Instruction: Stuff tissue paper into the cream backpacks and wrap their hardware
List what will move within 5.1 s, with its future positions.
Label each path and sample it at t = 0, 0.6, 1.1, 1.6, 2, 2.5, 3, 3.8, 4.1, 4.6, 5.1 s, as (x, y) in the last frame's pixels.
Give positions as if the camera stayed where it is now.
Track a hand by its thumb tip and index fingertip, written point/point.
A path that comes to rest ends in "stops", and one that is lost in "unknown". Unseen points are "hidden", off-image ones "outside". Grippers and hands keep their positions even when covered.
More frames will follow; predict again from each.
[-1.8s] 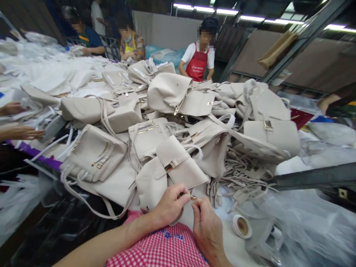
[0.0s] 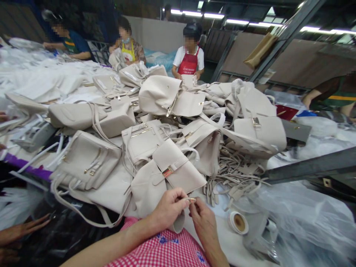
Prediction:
cream backpack with gold clasp: (165, 174) (166, 174) (165, 175) (166, 177) (166, 175) (163, 169) (163, 172) (165, 178) (166, 181) (176, 190) (178, 195)
left hand: (189, 200)/(186, 204) (190, 205)/(186, 207) (188, 207)/(185, 209) (190, 208)/(185, 210) (188, 199)/(183, 201) (184, 188)/(178, 191) (187, 199)/(185, 204) (190, 213)/(200, 208) (194, 221)/(209, 224) (165, 172)/(158, 158) (169, 182)/(165, 183)
right hand: (191, 199)/(192, 211) (192, 207)/(193, 208) (192, 209)/(193, 213) (194, 209)/(190, 214) (193, 201)/(190, 204) (195, 204)/(190, 205) (189, 198)/(187, 201) (212, 210)/(208, 199) (196, 183)/(195, 182) (197, 189)/(197, 193) (220, 189)/(215, 191)

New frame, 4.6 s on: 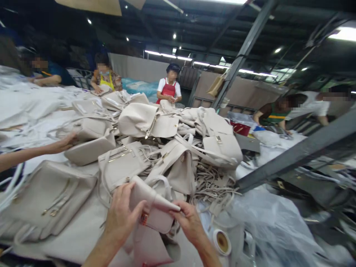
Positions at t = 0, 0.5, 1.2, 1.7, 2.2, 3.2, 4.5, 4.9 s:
cream backpack with gold clasp: (151, 217) (154, 222) (168, 212) (155, 222) (151, 215) (151, 220) (144, 214) (147, 212)
cream leather tag with strap: hidden hidden (215, 194) (191, 201) (159, 210) (157, 210) (141, 222) (151, 216)
left hand: (141, 198)/(134, 184) (144, 208)/(142, 210) (157, 210)/(161, 207) outside (155, 188)/(159, 186) (146, 208)/(153, 209) (142, 232)/(141, 233) (145, 225)/(144, 231)
right hand: (173, 212)/(173, 216) (200, 209)/(196, 212) (216, 210)/(211, 213) unknown

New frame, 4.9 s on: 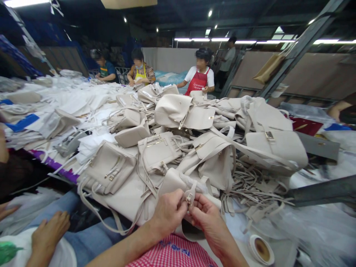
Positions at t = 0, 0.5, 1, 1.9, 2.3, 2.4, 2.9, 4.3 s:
cream backpack with gold clasp: (186, 193) (188, 196) (186, 194) (187, 192) (188, 196) (188, 195) (187, 199) (194, 200)
cream leather tag with strap: (190, 197) (189, 199) (191, 196) (193, 199) (193, 205) (193, 202) (192, 212) (188, 209)
left hand: (184, 203)/(183, 208) (193, 203)/(191, 209) (195, 220)/(194, 216) (193, 212)/(191, 216) (189, 207)/(190, 214) (192, 215)/(192, 221) (189, 200)/(187, 206) (196, 203)/(193, 207)
right hand: (185, 205)/(185, 199) (193, 208)/(190, 199) (192, 207)/(191, 198) (189, 209)/(188, 202) (188, 215)/(187, 212) (188, 216)/(186, 214) (188, 227)/(188, 227) (259, 246)/(258, 242)

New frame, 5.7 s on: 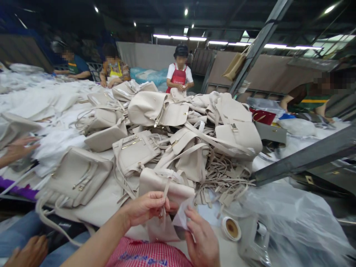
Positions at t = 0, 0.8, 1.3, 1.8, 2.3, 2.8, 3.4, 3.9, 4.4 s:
cream backpack with gold clasp: (164, 199) (157, 194) (151, 202) (152, 205) (153, 205) (155, 202) (157, 201) (168, 198) (163, 196)
cream leather tag with strap: (163, 211) (157, 210) (134, 224) (142, 229) (142, 225) (145, 219) hidden hidden hidden
white tissue paper sheet: (183, 215) (175, 219) (155, 224) (152, 231) (148, 222) (151, 214) (151, 217) (167, 210) (175, 201)
left hand: (168, 201)/(168, 210) (165, 201)/(167, 208) (148, 203)/(145, 208) (148, 212)/(144, 209) (144, 221)/(146, 212) (140, 219)/(148, 214) (156, 206)/(156, 206) (167, 189)/(165, 190) (172, 188)/(171, 190)
right hand: (189, 230)/(182, 229) (187, 212)/(183, 208) (155, 218)/(155, 217) (155, 207)/(147, 210) (146, 220)/(147, 210) (149, 208)/(149, 205) (152, 207)/(151, 202) (166, 234)/(163, 231) (170, 213)/(172, 204)

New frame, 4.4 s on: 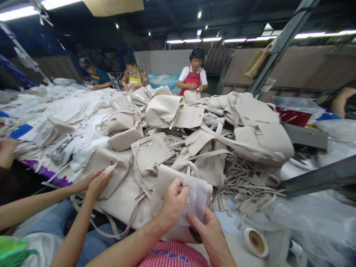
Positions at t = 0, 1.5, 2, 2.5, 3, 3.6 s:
cream backpack with gold clasp: (181, 194) (169, 190) (167, 197) (166, 197) (169, 193) (170, 194)
white tissue paper sheet: (193, 200) (176, 201) (162, 210) (159, 206) stops
left hand: (190, 188)/(189, 190) (182, 184)/(180, 177) (170, 183)/(167, 180) (156, 188)/(162, 186) (159, 190)/(167, 189) (170, 192)/(166, 186)

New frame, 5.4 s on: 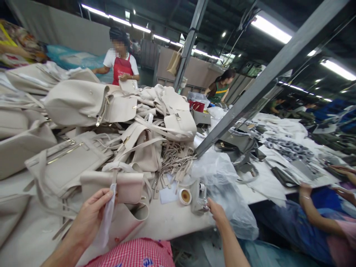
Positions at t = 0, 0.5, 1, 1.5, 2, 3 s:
cream backpack with gold clasp: (115, 202) (119, 202) (107, 209) (98, 211) (93, 212) (86, 217)
white tissue paper sheet: (107, 217) (111, 214) (106, 220) (103, 203) (96, 205) (76, 253)
left hand: (116, 194)/(112, 194) (118, 191)/(114, 192) (112, 195)/(110, 203) (102, 202)/(105, 200) (96, 214)/(103, 199) (89, 214)/(77, 225)

